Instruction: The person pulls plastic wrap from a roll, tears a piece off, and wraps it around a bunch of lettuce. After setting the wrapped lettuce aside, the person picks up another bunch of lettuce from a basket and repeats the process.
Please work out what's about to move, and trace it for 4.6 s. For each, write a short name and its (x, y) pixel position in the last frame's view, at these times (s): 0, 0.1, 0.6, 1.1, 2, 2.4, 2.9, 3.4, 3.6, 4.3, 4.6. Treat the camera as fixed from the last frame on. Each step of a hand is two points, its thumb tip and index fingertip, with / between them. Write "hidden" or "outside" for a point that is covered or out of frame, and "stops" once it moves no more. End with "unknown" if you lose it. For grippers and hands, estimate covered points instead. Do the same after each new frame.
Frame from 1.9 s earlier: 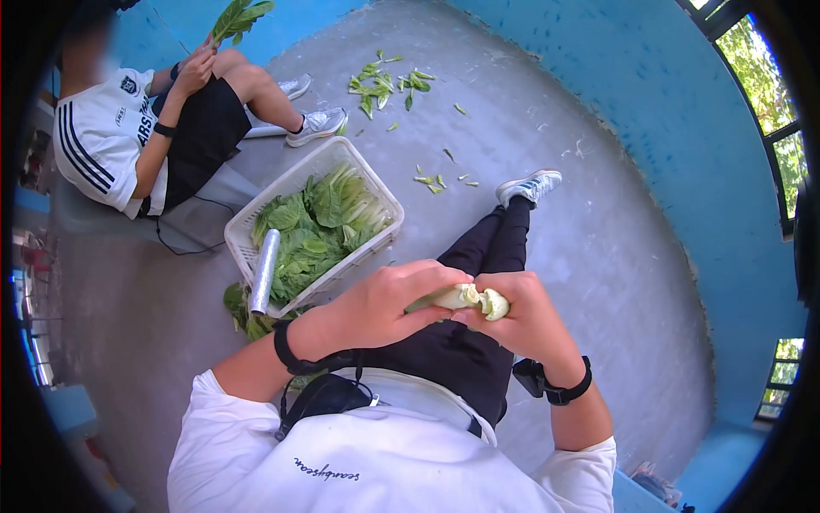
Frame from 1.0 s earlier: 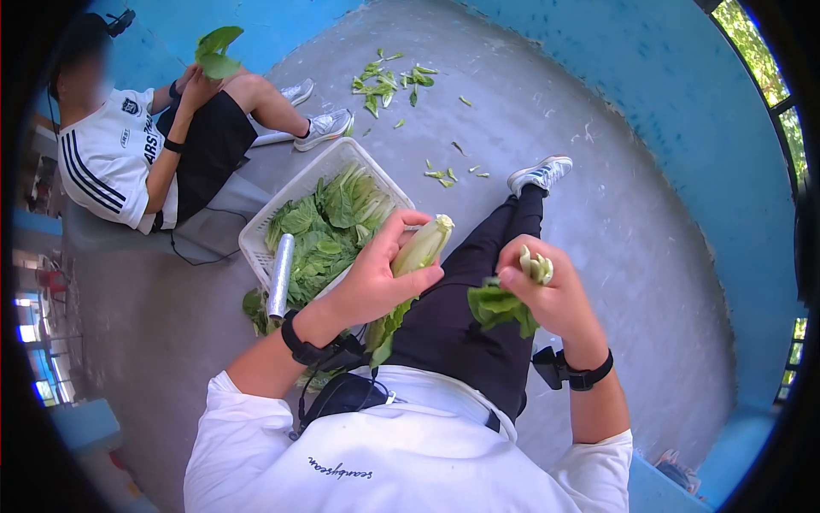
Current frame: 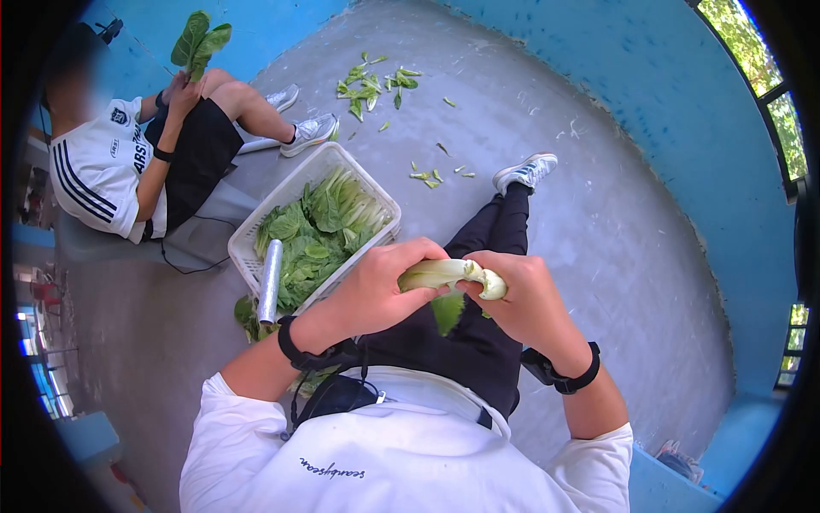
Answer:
pale lettuce heart with stem: (429, 274) (432, 275) (393, 251) (414, 271) (447, 232) (450, 223) (430, 269) (378, 281) (401, 288) (411, 281) (415, 283)
bunch of lettuce leaves: (488, 289) (490, 291) (526, 306) (523, 291) (512, 258) (508, 244) (482, 292) (488, 309) (472, 310) (465, 302) (472, 295)
left hand: (438, 290)/(443, 264) (437, 291)/(444, 265) (403, 266)/(411, 238) (437, 260)/(441, 241) (468, 256)/(464, 222) (450, 244)/(454, 212) (425, 282)/(430, 257) (386, 274)/(408, 254) (409, 283)/(421, 257) (421, 302)/(413, 271) (420, 301)/(420, 269)
right hand: (465, 290)/(464, 270) (469, 294)/(469, 275) (513, 302)/(505, 291) (507, 268)/(506, 262) (475, 234)/(479, 213) (480, 241)/(482, 219) (455, 288)/(468, 269) (464, 289)/(481, 282) (447, 281)/(458, 276) (425, 290)/(432, 273) (442, 295)/(445, 276)

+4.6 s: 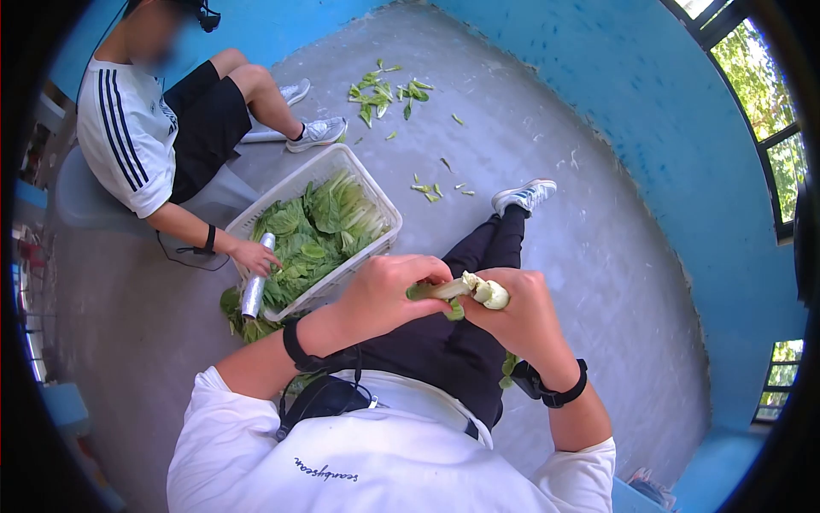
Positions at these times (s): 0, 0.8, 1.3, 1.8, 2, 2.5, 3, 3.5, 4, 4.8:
pale lettuce heart with stem: (442, 291) (435, 279) (436, 303) (449, 296) (443, 300) (452, 303) (447, 299) (445, 295) (467, 300) (457, 302)
bunch of lettuce leaves: (492, 305) (516, 308) (495, 316) (484, 318) (480, 327) (485, 319) (504, 317) (503, 317) (495, 321) (497, 323)
left hand: (443, 308)/(447, 279) (441, 281)/(455, 268) (451, 295)/(466, 288) (450, 299)/(453, 283) (444, 291)/(445, 273) (451, 313)/(457, 294) (427, 304)/(434, 294) (451, 288)/(464, 283) (462, 298)/(468, 291) (455, 306)/(460, 295)
right hand: (466, 303)/(469, 287) (508, 291)/(511, 289) (478, 295)/(501, 296) (464, 298)/(484, 298) (461, 304)/(478, 299) (468, 316)/(466, 299) (476, 328)/(485, 319) (486, 296)/(493, 290) (478, 300)/(478, 289) (479, 318)/(482, 307)

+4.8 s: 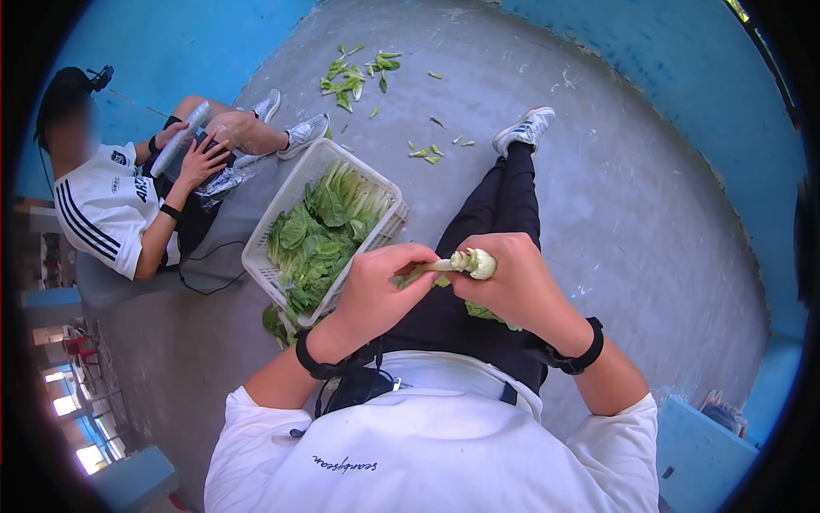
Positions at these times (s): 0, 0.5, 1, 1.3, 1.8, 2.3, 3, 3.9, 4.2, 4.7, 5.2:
pale lettuce heart with stem: (429, 268) (432, 274) (421, 258) (449, 282) (456, 254) (469, 268) (444, 144) hidden hidden hidden hidden
bunch of lettuce leaves: (482, 282) (493, 298) (519, 273) (500, 287) (499, 283) (520, 276) (596, 320) (518, 323) (532, 306) (553, 302) (565, 301)
left hand: (430, 273)/(432, 259) (432, 280)/(435, 269) (416, 251)/(434, 249) (453, 253)/(471, 255) (460, 277)/(460, 261) (458, 279)/(466, 267) (437, 169)/(427, 147) (533, 323)/(532, 284) (530, 341)/(539, 278) (540, 333)/(555, 292) (526, 329)/(541, 276)
right hand: (458, 281)/(460, 267) (470, 291)/(466, 281) (490, 260)/(488, 250) (471, 274)/(463, 264) (467, 267)/(467, 255) (495, 283)/(490, 263) (584, 306)/(583, 299) (527, 290)/(525, 281) (551, 268)/(543, 260) (614, 240)/(609, 237) (649, 223)/(640, 227)

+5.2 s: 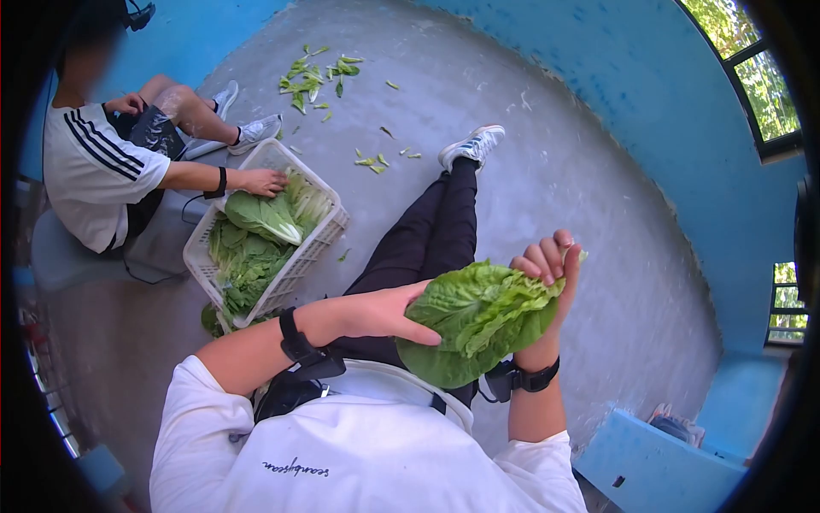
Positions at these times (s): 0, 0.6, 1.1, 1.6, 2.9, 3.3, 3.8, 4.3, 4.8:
bunch of lettuce leaves: (484, 317) (496, 312) (500, 321) (527, 311) (562, 276) (560, 272) (515, 293) (337, 354) (323, 337)
roll of plastic wrap: (233, 240) (233, 240) (233, 240) (233, 240) (216, 187) (212, 201) (123, 213) (112, 325) (143, 355)
left hand: (442, 342)/(462, 291) (427, 297)/(448, 262) (423, 295)/(435, 291) (229, 191)/(238, 183) (226, 202)/(213, 192) (219, 212)/(217, 222) (162, 221)/(157, 223) (178, 296)/(161, 287) (204, 307)/(186, 306)
right hand: (579, 243)/(568, 247) (602, 258)/(596, 259) (609, 259)/(601, 263) (628, 267)/(615, 284) (639, 216)/(633, 232) (634, 211)/(629, 228) (573, 209)/(574, 227) (304, 330)/(310, 313) (287, 293)/(296, 289)

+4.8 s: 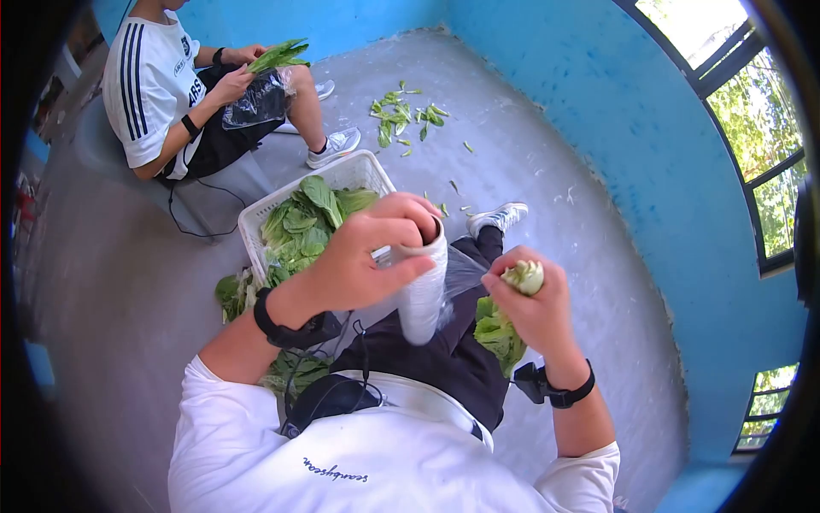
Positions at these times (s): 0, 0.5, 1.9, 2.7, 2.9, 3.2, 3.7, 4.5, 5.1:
bunch of lettuce leaves: (507, 314) (516, 330) (601, 372) (594, 342) (548, 327) (531, 333) (522, 338) (560, 342) (549, 335)
roll of plastic wrap: (422, 280) (407, 311) (464, 307) (443, 284) (443, 290) (435, 294) (399, 298) (288, 248) (292, 230)
clear sheet of plastic wrap: (463, 273) (457, 310) (550, 335) (472, 328) (482, 329) (482, 324) (460, 322) (491, 312) (496, 300)
left hand: (428, 266)/(410, 259) (433, 237)/(424, 221) (486, 275)/(494, 250) (461, 308)/(471, 266) (471, 320)/(481, 274) (470, 321)/(481, 279) (449, 290)/(445, 253) (240, 223)/(233, 241) (477, 295)/(485, 262)
right hand: (487, 278)/(497, 277) (511, 293)/(514, 293) (669, 375)/(666, 373) (629, 331)/(630, 315) (511, 334)/(518, 293) (504, 328)/(511, 316) (497, 339)/(508, 334) (544, 323)/(553, 326) (545, 307)/(551, 310)

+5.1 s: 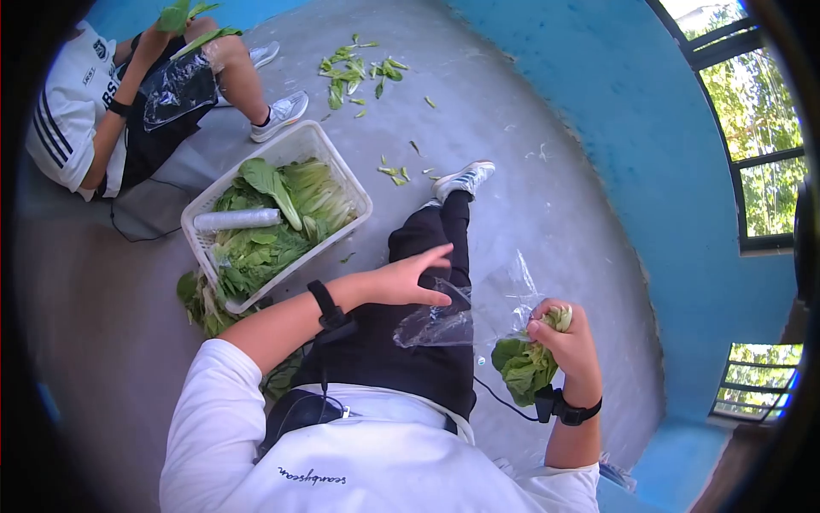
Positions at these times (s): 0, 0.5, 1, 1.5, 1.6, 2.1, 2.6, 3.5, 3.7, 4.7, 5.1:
bunch of lettuce leaves: (530, 357) (522, 328) (464, 342) (465, 358) (480, 357) (500, 356) (521, 395) (500, 364) (502, 367) (469, 330) (477, 326)
clear sheet of plastic wrap: (468, 314) (435, 294) (419, 288) (432, 295) (425, 295) (412, 314) (414, 323) (419, 326) (420, 323) (403, 316) (405, 322)
left hand: (444, 300)/(453, 257) (389, 263)/(381, 265) (368, 257)/(359, 259) (420, 318)/(444, 290) (417, 327)/(443, 299) (402, 357)/(432, 327) (406, 355)/(434, 321) (395, 352)/(421, 315) (399, 360)/(429, 328) (387, 387)/(420, 369) (381, 401)/(417, 378)
right hand: (527, 324)/(533, 326) (509, 277)/(505, 275) (426, 339)/(424, 318) (433, 357)/(427, 336) (453, 352)/(446, 334) (481, 323)/(475, 315) (496, 375)/(500, 364) (477, 350)/(486, 345) (480, 353)/(486, 351) (443, 323)/(435, 295) (449, 312)/(442, 284)

